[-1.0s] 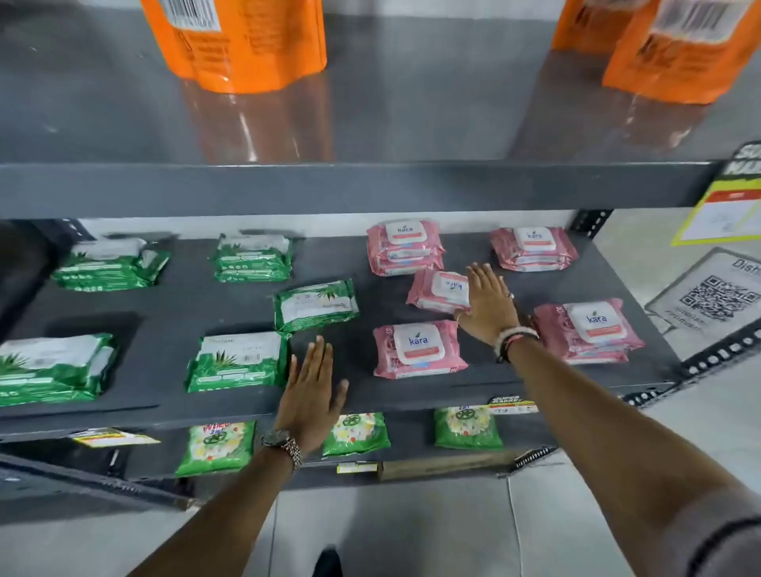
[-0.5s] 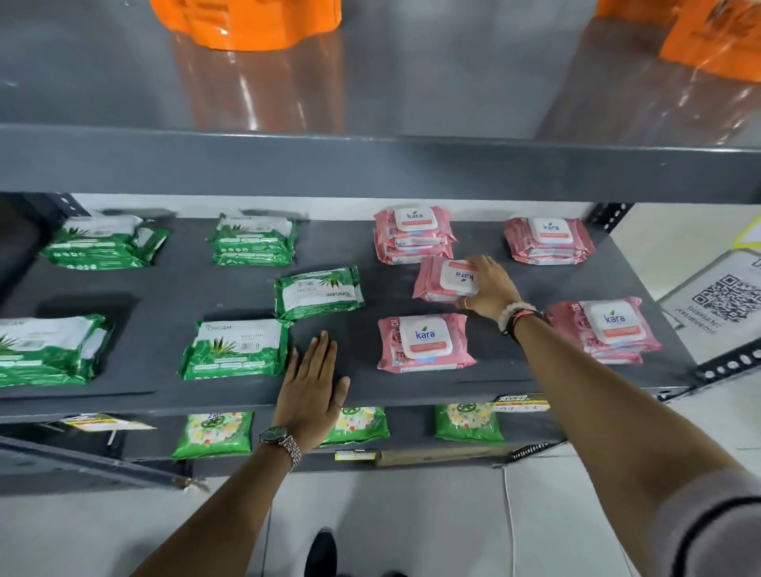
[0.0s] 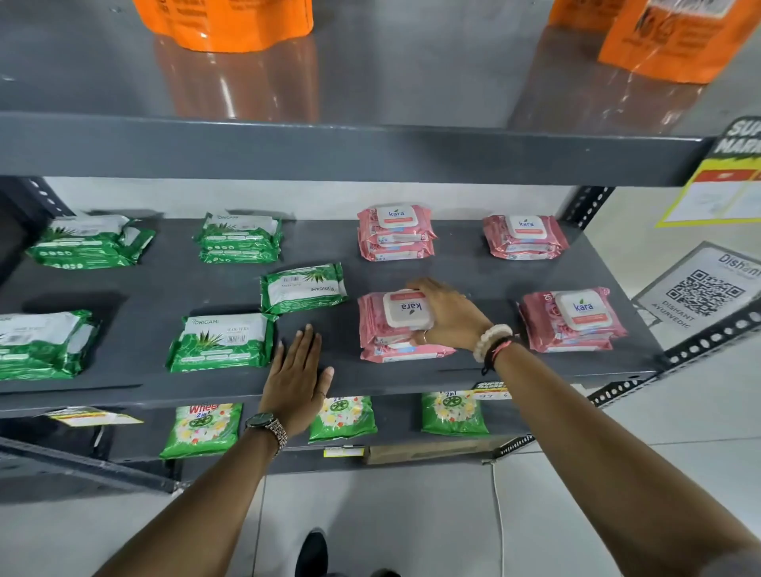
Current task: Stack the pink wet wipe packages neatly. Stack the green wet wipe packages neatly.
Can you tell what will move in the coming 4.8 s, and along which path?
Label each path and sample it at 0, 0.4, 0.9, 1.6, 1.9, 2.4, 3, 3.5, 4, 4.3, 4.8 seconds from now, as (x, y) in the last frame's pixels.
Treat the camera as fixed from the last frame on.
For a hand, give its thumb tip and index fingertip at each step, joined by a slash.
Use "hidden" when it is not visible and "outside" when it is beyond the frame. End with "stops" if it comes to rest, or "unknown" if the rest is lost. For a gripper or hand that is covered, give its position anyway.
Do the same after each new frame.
green aloe wet wipe pack: (303, 288) (303, 288) (303, 288) (303, 288) (303, 288) (303, 288) (296, 283) (205, 331) stops
left hand: (331, 363)/(314, 339) (330, 367)/(315, 337) (330, 362)/(315, 341) (329, 368)/(316, 340) (329, 369)/(315, 341) (204, 354)/(195, 323) (138, 375)/(133, 345) stops
right hand: (412, 342)/(408, 287) (393, 327)/(416, 284) (436, 309)/(383, 298) (401, 337)/(404, 284) (407, 343)/(405, 290) (335, 312)/(339, 265) (306, 306)/(301, 266) (212, 352)/(215, 302) (178, 339)/(220, 293) (201, 304)/(207, 273) (218, 345)/(210, 298)

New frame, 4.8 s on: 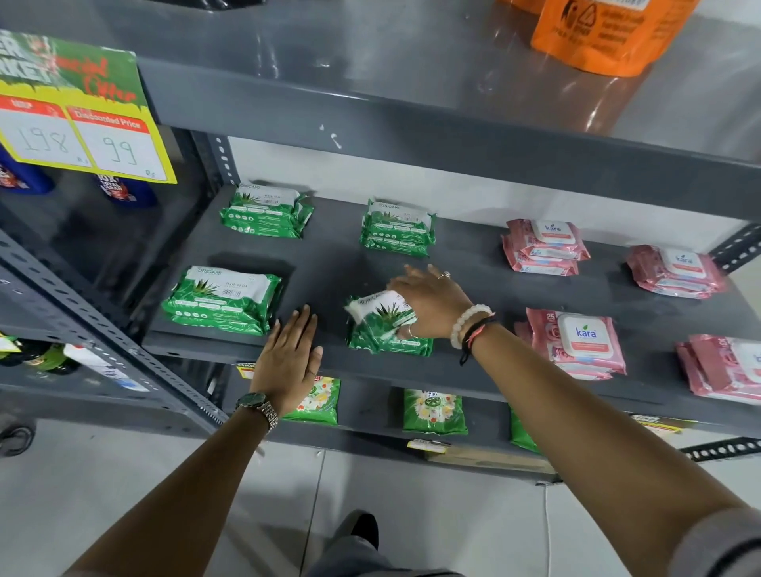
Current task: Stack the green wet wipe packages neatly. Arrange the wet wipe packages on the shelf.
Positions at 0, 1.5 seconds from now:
left hand: (318, 346)/(311, 318) (430, 301)/(425, 274)
right hand: (399, 331)/(389, 284) (556, 306)/(558, 291)

